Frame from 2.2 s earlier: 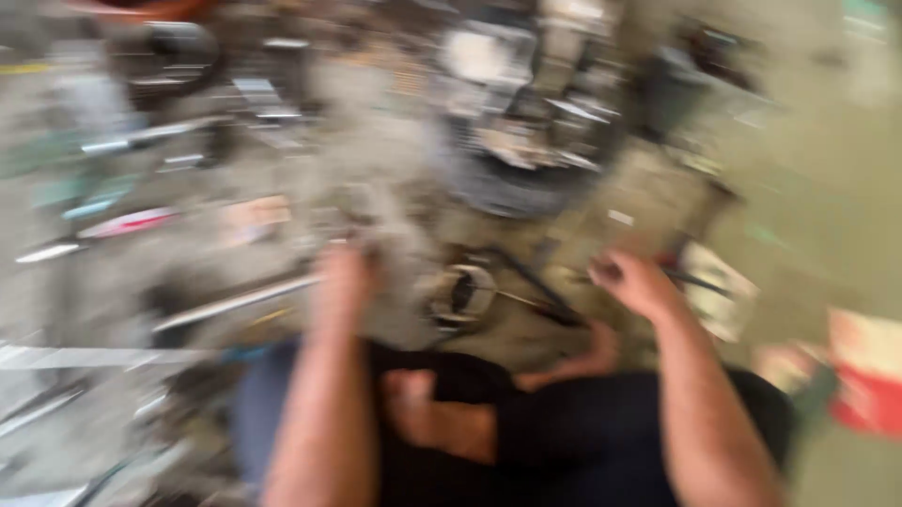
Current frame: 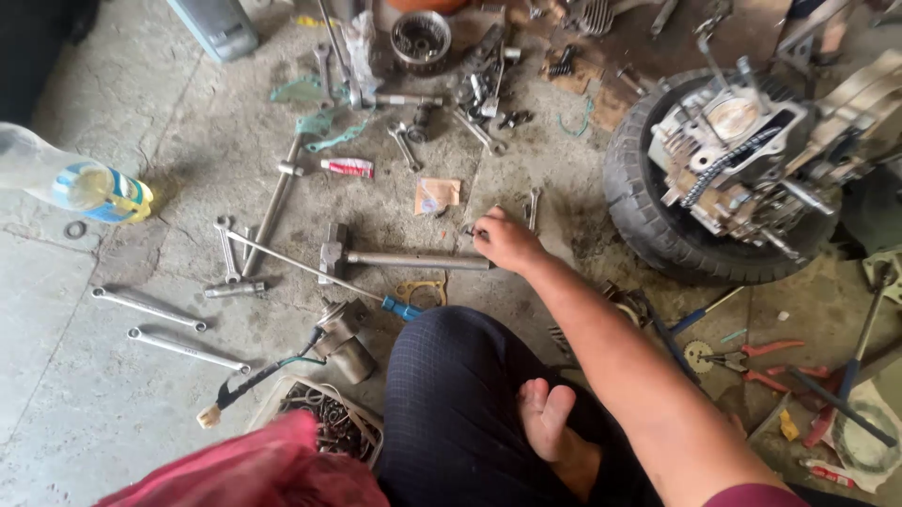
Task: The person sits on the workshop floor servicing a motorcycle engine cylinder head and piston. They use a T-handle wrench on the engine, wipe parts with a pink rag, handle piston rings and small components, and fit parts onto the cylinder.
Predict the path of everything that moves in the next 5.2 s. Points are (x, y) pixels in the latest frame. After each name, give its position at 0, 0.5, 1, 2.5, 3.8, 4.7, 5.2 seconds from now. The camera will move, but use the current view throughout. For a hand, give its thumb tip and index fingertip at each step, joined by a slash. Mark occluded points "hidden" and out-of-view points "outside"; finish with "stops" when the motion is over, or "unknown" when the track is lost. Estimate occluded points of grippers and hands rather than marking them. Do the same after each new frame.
pink rag: hidden (466, 412) (569, 445) (561, 420) (551, 421) (582, 431) (582, 405)
steel engine valve: (469, 230) (696, 401) (756, 457) (727, 425) (712, 392) hidden hidden
right hand: (481, 245)/(485, 238) (720, 404)/(681, 393) (764, 482)/(741, 457) (746, 433)/(767, 432) outside/(608, 469) outside/(579, 474) (735, 417)/(730, 402)

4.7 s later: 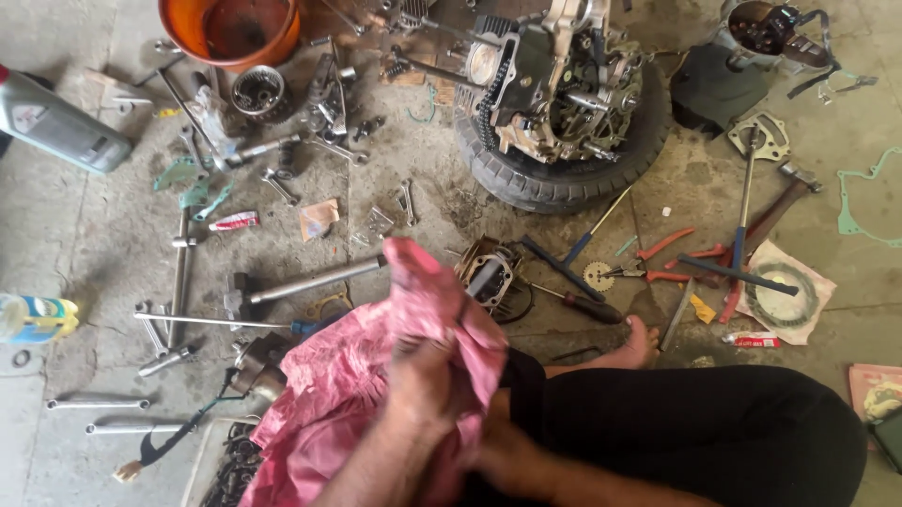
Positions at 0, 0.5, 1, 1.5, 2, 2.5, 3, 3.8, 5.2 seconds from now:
pink rag: (381, 380) (403, 359) (412, 372) stops
left hand: (452, 329)/(461, 309) (457, 326)/(459, 305) (474, 349)/(483, 342) (420, 321)/(437, 296) (465, 347)/(475, 338) (479, 349)/(488, 341) (482, 351)/(492, 342) (478, 339)/(494, 309) (477, 338)/(489, 311)
right hand: (458, 462)/(439, 418) (541, 322)/(530, 310) (514, 353)/(511, 334) (539, 318)/(530, 304) (499, 364)/(502, 347) (498, 359)/(499, 360) (508, 353)/(523, 344) (514, 357)/(502, 342) (521, 346)/(507, 327)

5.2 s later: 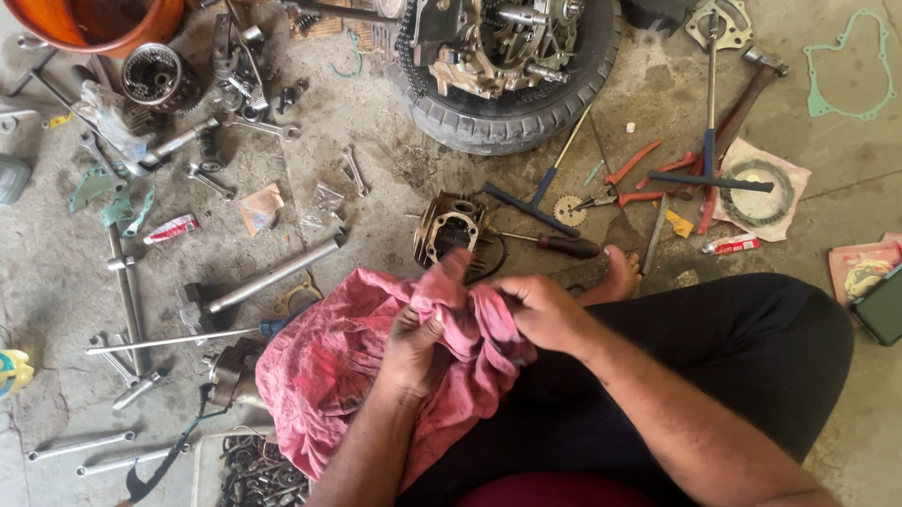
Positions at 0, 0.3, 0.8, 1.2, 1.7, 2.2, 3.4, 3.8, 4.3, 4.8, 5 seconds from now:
pink rag: (388, 359) (387, 360) (389, 360) (388, 362) (381, 353) (378, 358) (359, 359) (365, 366) (319, 397) (354, 389) (372, 383)
steel engine valve: hidden hidden (455, 310) (454, 284) (444, 299) (470, 325) (564, 197) (555, 196) (568, 195) (583, 193) (590, 192)
left hand: (442, 318)/(453, 284) (448, 325)/(453, 302) (445, 320)/(445, 302) (411, 293)/(430, 279) (464, 319)/(465, 309) (470, 316)/(467, 310) (333, 333)/(339, 326) (290, 362)/(311, 331) (159, 439)/(174, 394) (346, 403)/(373, 376) (336, 377)/(365, 345)
right hand: (495, 312)/(478, 295) (495, 311)/(486, 302) (491, 317)/(477, 309) (493, 339)/(466, 323) (480, 332)/(472, 331) (535, 284)/(514, 255) (581, 173)/(580, 166) (558, 176)/(566, 175) (569, 188)/(580, 180) (540, 176)/(556, 159) (428, 202)/(426, 187)

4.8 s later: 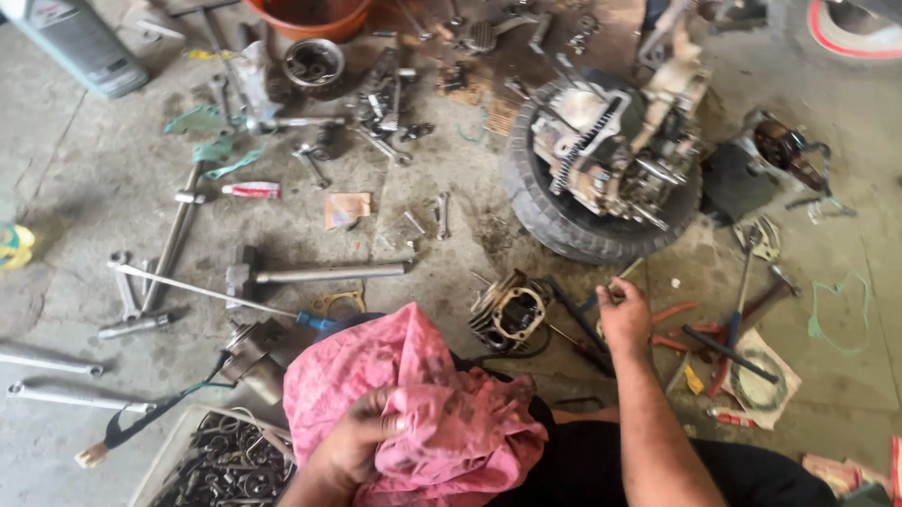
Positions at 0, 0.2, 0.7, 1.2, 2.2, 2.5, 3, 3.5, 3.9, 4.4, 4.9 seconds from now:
pink rag: (411, 408) (429, 409) (392, 386) (443, 377) (462, 378) (462, 378) (460, 378) (473, 383) (465, 390) (492, 386) (484, 382)
steel engine valve: hidden hidden (398, 260) (536, 300) (567, 337) (565, 334) (562, 330) (559, 325) (562, 339) (566, 356) (571, 360)
left hand: (404, 419)/(429, 403) (403, 390)/(430, 371) (383, 380)/(403, 366) (422, 345)/(438, 336) (513, 317)/(522, 316) (539, 351)/(544, 356) (547, 361)/(552, 360) (551, 341)/(558, 339) (551, 366)/(555, 359) (553, 356)/(561, 356) (564, 361)/(572, 349)
right hand: (597, 290)/(612, 281) (517, 271)/(519, 259) (413, 268)/(416, 268) (546, 336)/(544, 318) (574, 363)/(569, 355) (548, 379)/(546, 378) (549, 383)/(554, 370) (578, 355)/(586, 353) (587, 355)/(587, 344) (579, 355)/(572, 360) (580, 345)/(574, 366)

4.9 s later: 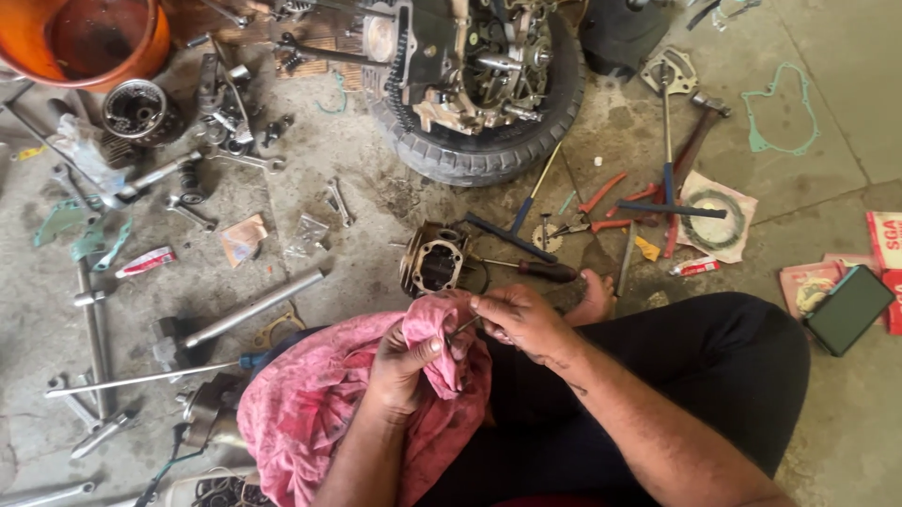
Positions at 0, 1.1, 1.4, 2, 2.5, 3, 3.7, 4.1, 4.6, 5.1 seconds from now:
pink rag: (362, 399) (359, 398) (363, 394) (355, 400) (356, 417) (350, 405) (353, 409) (349, 410) (350, 402) (360, 409)
steel engine valve: (464, 325) (452, 325) (436, 333) (428, 312) (459, 320) (465, 316) (469, 322) (458, 330) (547, 228) (552, 234)
left hand: (439, 340)/(450, 320) (430, 336)/(435, 315) (443, 339)/(449, 336) (426, 324)/(436, 322) (451, 339)/(449, 326) (455, 340)/(456, 327) (439, 331)/(454, 323) (450, 338)/(452, 336) (366, 349)/(369, 344) (409, 448)/(361, 413)
right hand: (479, 301)/(482, 322) (481, 303)/(478, 324) (465, 314)/(459, 336) (486, 283)/(467, 317) (464, 326)/(457, 308) (475, 319)/(470, 304) (485, 324)/(469, 306) (462, 344)/(456, 328) (544, 218)/(543, 209) (528, 223)/(532, 220)

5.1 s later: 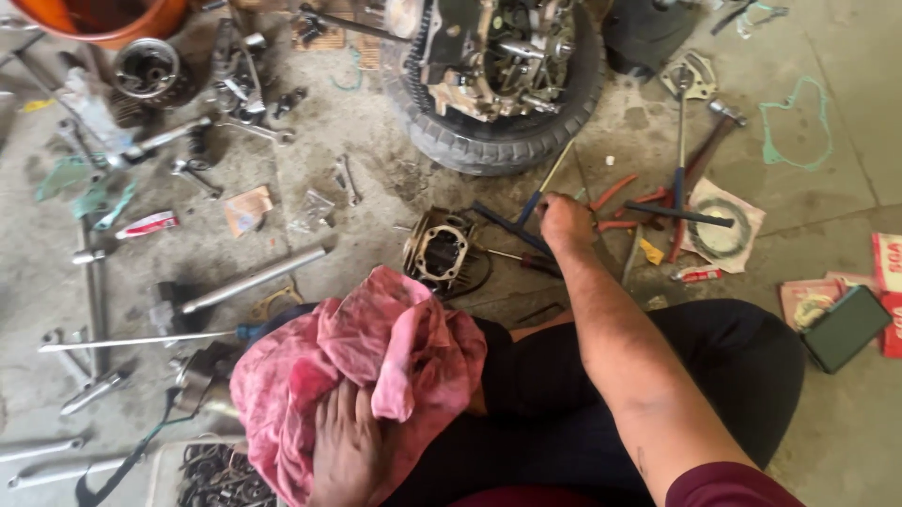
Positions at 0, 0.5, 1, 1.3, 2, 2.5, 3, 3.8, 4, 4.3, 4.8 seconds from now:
pink rag: (359, 377) (263, 342) (285, 379) (280, 339) (275, 424) (271, 479) stops
steel engine valve: (562, 220) (567, 227) (567, 227) (567, 227) (567, 227) (567, 227) (567, 227) (561, 196) (559, 199) (568, 202) (545, 213)
finned cylinder head with cable: (438, 251) (438, 251) (438, 251) (438, 251) (438, 251) (438, 251) (455, 235) (345, 254) (367, 247) (416, 257) (393, 276)
left hand: (405, 418)/(360, 380) (338, 378)/(336, 365) (271, 413)/(275, 372) (217, 391)/(215, 362) unknown
right hand: (537, 210)/(542, 207) (463, 205)/(461, 209) (340, 443)/(297, 445) (469, 252)/(373, 299) (382, 413)/(346, 436) (597, 218)/(579, 219) (606, 181)/(598, 190) (560, 194)/(568, 180) (557, 202)/(565, 181) (561, 208)/(570, 191) (538, 217)/(543, 201)

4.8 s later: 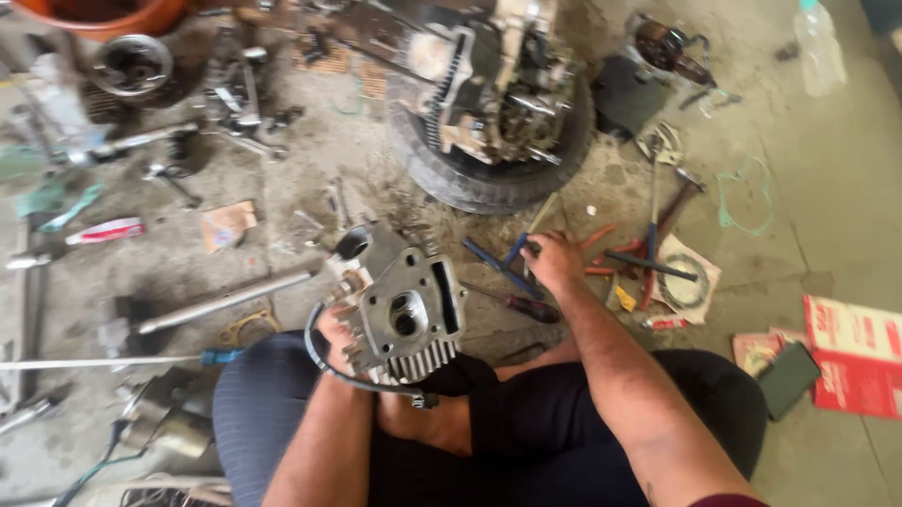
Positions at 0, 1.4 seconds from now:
steel engine valve: (531, 248) (421, 310)
finned cylinder head with cable: (396, 303) (407, 288)
left hand: (351, 302)/(376, 269) (364, 302)/(410, 259)
right hand: (525, 251)/(530, 236) (425, 324)/(441, 319)

